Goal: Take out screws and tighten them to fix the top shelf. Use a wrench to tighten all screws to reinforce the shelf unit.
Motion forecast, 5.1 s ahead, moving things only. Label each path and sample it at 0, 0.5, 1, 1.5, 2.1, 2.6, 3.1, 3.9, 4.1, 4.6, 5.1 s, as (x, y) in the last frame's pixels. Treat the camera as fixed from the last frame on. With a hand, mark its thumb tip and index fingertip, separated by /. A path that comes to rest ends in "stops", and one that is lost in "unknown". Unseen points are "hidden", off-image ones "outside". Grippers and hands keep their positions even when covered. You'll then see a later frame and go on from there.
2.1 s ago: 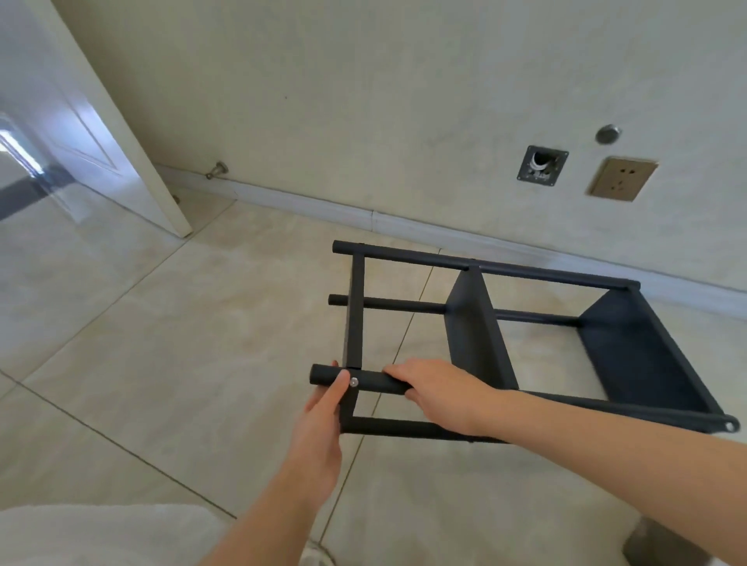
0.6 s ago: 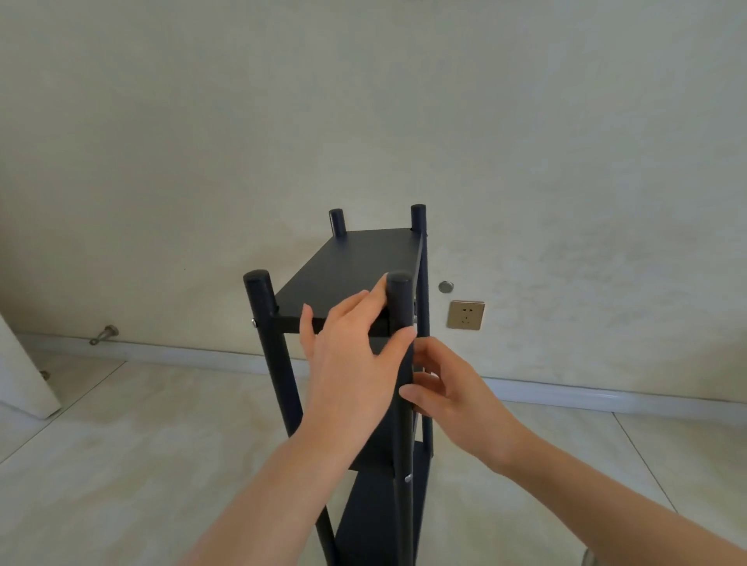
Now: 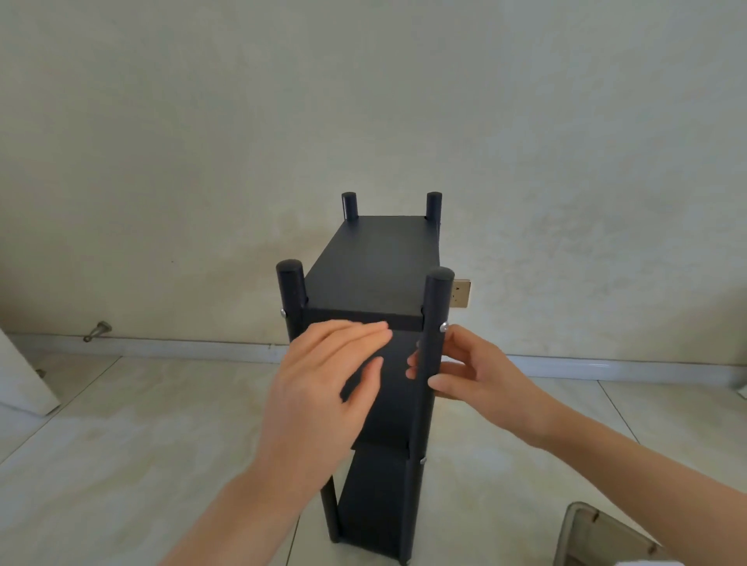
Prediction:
black three-tier shelf unit: (379, 385) (371, 387) (398, 375) (422, 405) (422, 417) (423, 403) (424, 399) (439, 400) (440, 400) (445, 406) (453, 404)
translucent brown plastic bin: (607, 545) (607, 545) (607, 545) (607, 545) (607, 545) (607, 545) (607, 545) outside outside outside outside
left hand: (377, 355)/(383, 329) (310, 380)/(302, 364) (342, 341)/(340, 334) (352, 322)/(349, 314) (442, 357)/(445, 346) (450, 364)/(454, 354) (449, 352)/(453, 349) (461, 348)/(466, 341) (459, 345)/(466, 341) (463, 355)/(469, 350) (462, 355)/(470, 352)
right hand: (430, 377)/(418, 350) (422, 399)/(405, 385) (463, 363)/(448, 337) (487, 350)/(476, 317) (441, 335)/(445, 289) (493, 333)/(480, 327) (542, 523)/(566, 545) outside outside outside outside

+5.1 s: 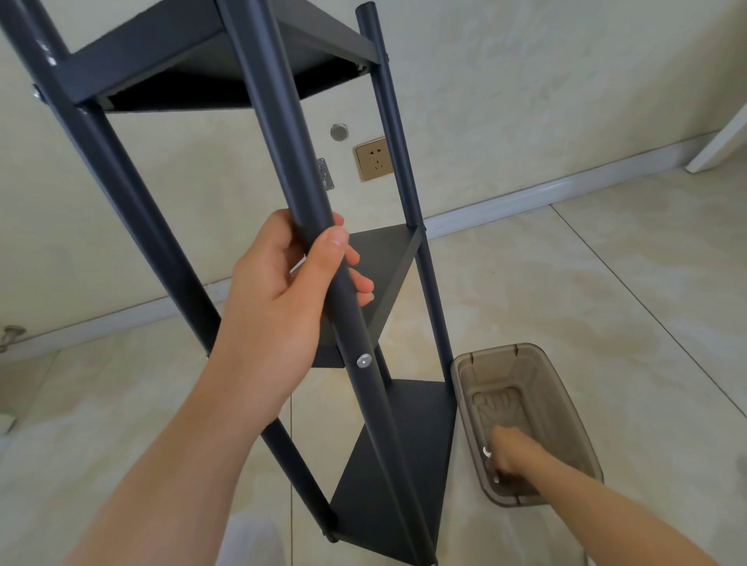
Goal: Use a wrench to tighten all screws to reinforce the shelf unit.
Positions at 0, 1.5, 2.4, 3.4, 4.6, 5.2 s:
black three-tier shelf unit: (338, 298) (293, 300) (266, 329) (258, 363) (277, 357) (287, 353)
small silver wrench: (490, 461) hidden (257, 184) (206, 154) (214, 136) (211, 131)
left hand: (331, 229)/(343, 220) (300, 217)/(305, 216) (202, 218)/(234, 248) (159, 250)/(227, 301) (180, 251)/(239, 303) (190, 247)/(241, 297)
right hand: (490, 458)/(495, 450) (473, 318)/(472, 322) (298, 193)/(269, 199) (207, 173)/(211, 198) (189, 134)/(176, 152) (190, 132)/(199, 176)

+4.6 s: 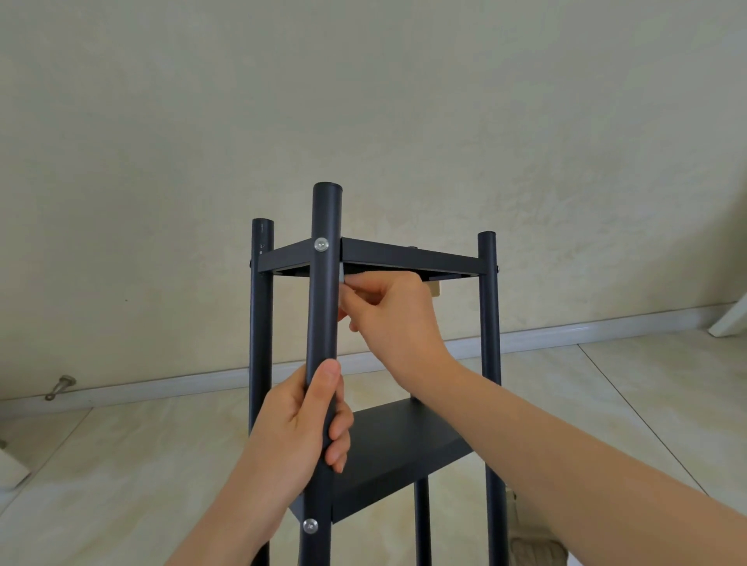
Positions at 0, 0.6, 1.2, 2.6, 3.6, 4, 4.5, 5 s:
small silver wrench: (343, 278) (344, 275) (351, 274) (344, 270) (353, 274) (352, 270) (347, 280) (360, 275)
right hand: (338, 281)/(325, 289) (336, 278)/(335, 306) (350, 281)/(360, 312) (338, 272)/(337, 311) (350, 278)/(347, 315) (346, 273)/(349, 310) (345, 288)/(360, 327) (358, 285)/(362, 316)

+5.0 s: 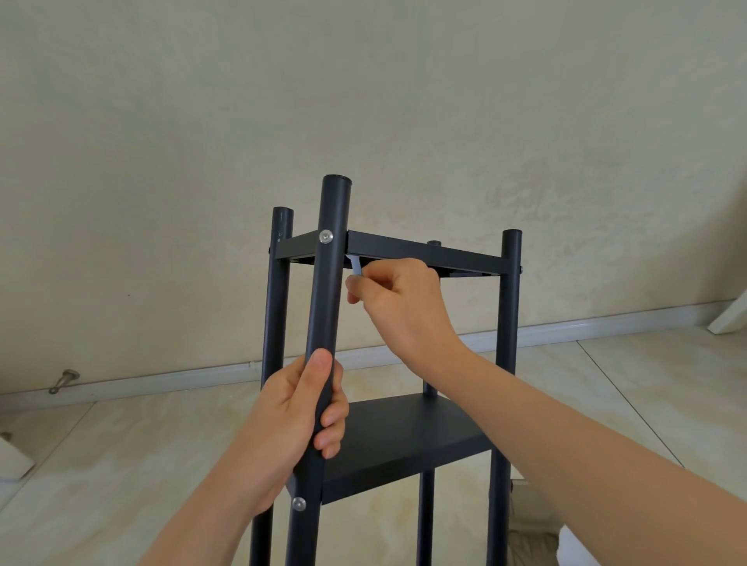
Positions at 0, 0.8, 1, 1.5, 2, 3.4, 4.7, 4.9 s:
black three-tier shelf unit: (378, 441) (378, 443) (377, 442) (372, 437) (363, 439) (316, 444) (295, 452) (297, 449)
small silver wrench: (356, 268) (376, 282) (380, 285) (391, 292) (464, 310) (402, 326) (304, 297) (311, 291)
left hand: (327, 348)/(341, 396) (338, 350)/(351, 396) (336, 346)/(351, 393) (360, 364)/(338, 385) (327, 357)/(305, 379) (215, 393)/(200, 381) (339, 362)/(344, 375) (338, 357)/(345, 368)
right hand: (354, 279)/(358, 309) (344, 261)/(338, 290) (347, 264)/(339, 295) (385, 298)/(377, 313) (465, 323)/(461, 341) (395, 341)/(387, 354) (295, 313)/(272, 323) (303, 307)/(281, 318)

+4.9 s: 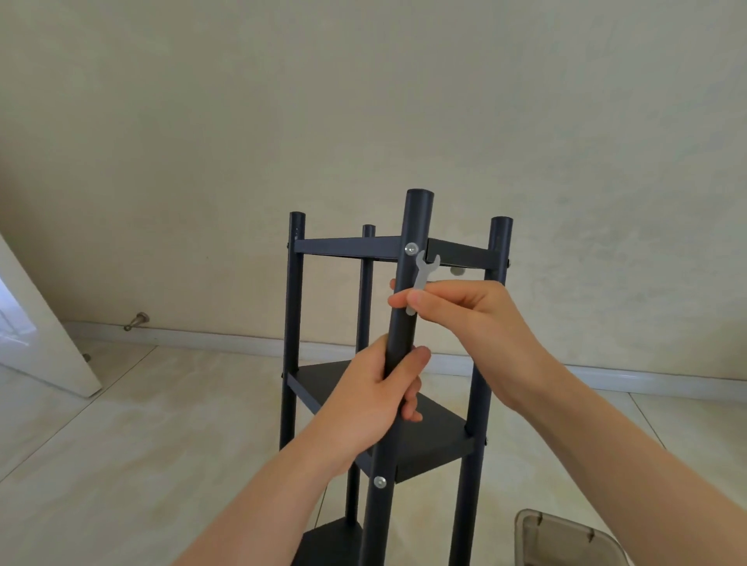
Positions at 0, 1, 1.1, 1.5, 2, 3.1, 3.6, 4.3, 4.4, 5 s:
black three-tier shelf unit: (381, 417) (438, 456) (442, 458) (449, 461) (450, 461) (459, 464) (457, 465) (463, 468) (463, 467) (455, 464)
small silver wrench: (420, 281) (458, 283) (451, 293) (447, 287) (447, 277) (438, 272) (450, 282) (446, 278) (446, 276) (439, 277)
left hand: (425, 346)/(425, 358) (416, 327)/(422, 369) (419, 329)/(425, 372) (420, 327)/(431, 377) (422, 328)/(434, 380) (428, 329)/(433, 383) (420, 331)/(433, 384) (429, 332)/(442, 386) (429, 333)/(442, 389) (423, 329)/(435, 382)
right hand: (410, 294)/(390, 299) (452, 296)/(445, 323) (446, 306)/(442, 333) (441, 297)/(436, 325) (442, 280)/(430, 305) (426, 274)/(435, 310) (448, 284)/(449, 318) (438, 280)/(428, 313) (437, 277)/(432, 316) (433, 282)/(431, 318)

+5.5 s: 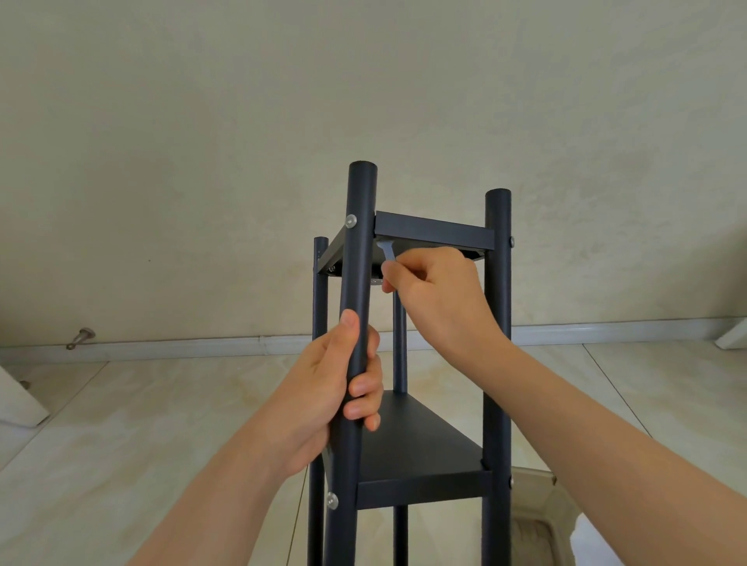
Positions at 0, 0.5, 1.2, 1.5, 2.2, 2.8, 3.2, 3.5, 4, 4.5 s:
black three-tier shelf unit: (403, 442) (408, 442) (409, 444) (399, 439) (386, 438) (397, 419) (393, 406) (382, 412) (368, 408) (358, 408)
small silver wrench: (390, 257) (393, 249) (379, 251) (373, 251) (451, 247) (454, 250) (449, 243) (432, 246) (404, 249) (380, 248)
left hand: (360, 308)/(382, 360) (367, 310)/(387, 364) (368, 312)/(387, 365) (372, 313)/(372, 357) (371, 326)/(352, 353) (361, 312)/(350, 335) (335, 303)/(322, 330) (319, 309)/(302, 304) (311, 315)/(271, 250) (391, 317)/(402, 336)
right hand: (390, 259)/(386, 294) (391, 250)/(380, 280) (372, 250)/(376, 290) (374, 256)/(369, 294) (455, 253)/(446, 280) (450, 255)/(443, 285) (440, 250)/(429, 276) (423, 255)/(408, 279) (398, 258)/(376, 274) (374, 261)/(348, 266)

